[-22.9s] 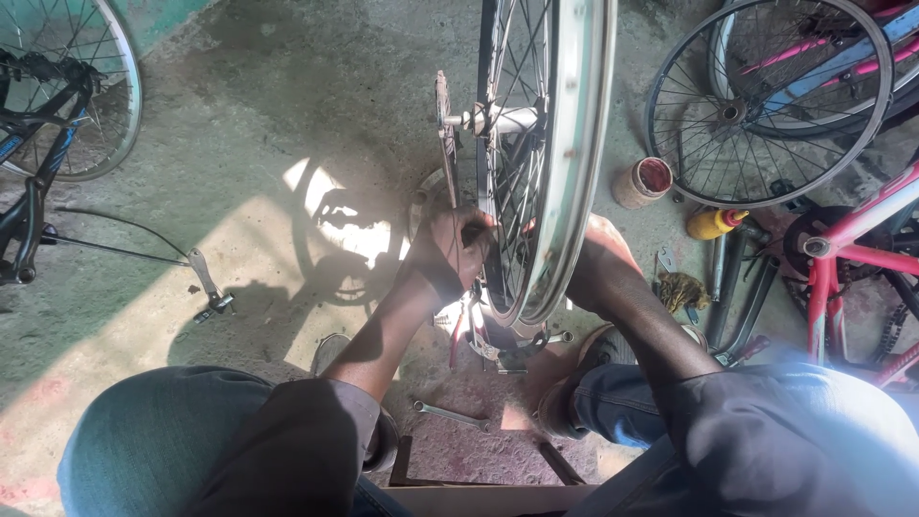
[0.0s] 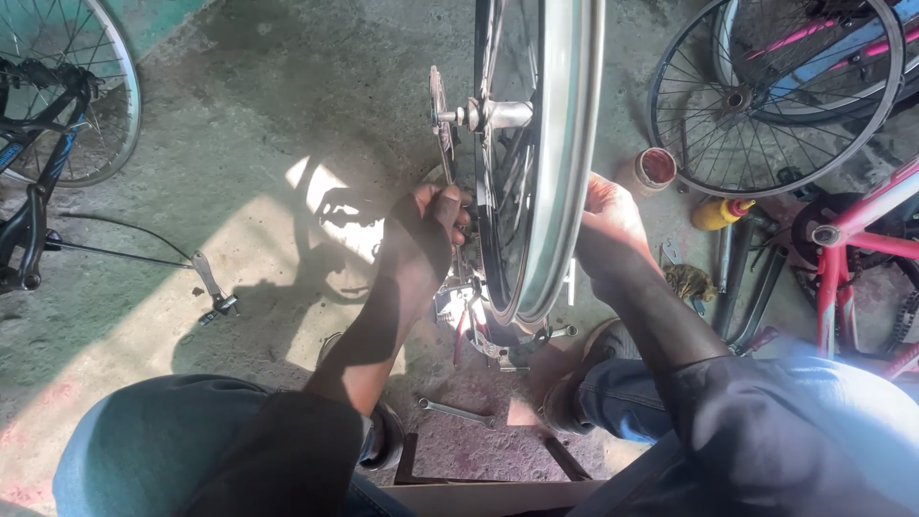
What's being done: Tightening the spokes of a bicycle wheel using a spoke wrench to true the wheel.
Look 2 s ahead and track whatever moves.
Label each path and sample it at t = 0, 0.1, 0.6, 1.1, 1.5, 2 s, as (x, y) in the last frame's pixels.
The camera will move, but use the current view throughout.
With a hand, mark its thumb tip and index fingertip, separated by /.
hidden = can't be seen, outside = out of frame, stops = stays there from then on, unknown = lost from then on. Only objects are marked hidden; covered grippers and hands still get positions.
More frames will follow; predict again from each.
left hand: (446, 192)/(467, 205) (448, 197)/(468, 206) (466, 205)/(476, 217) (471, 203)/(479, 219) (464, 185)/(493, 183) (448, 192)/(467, 174)

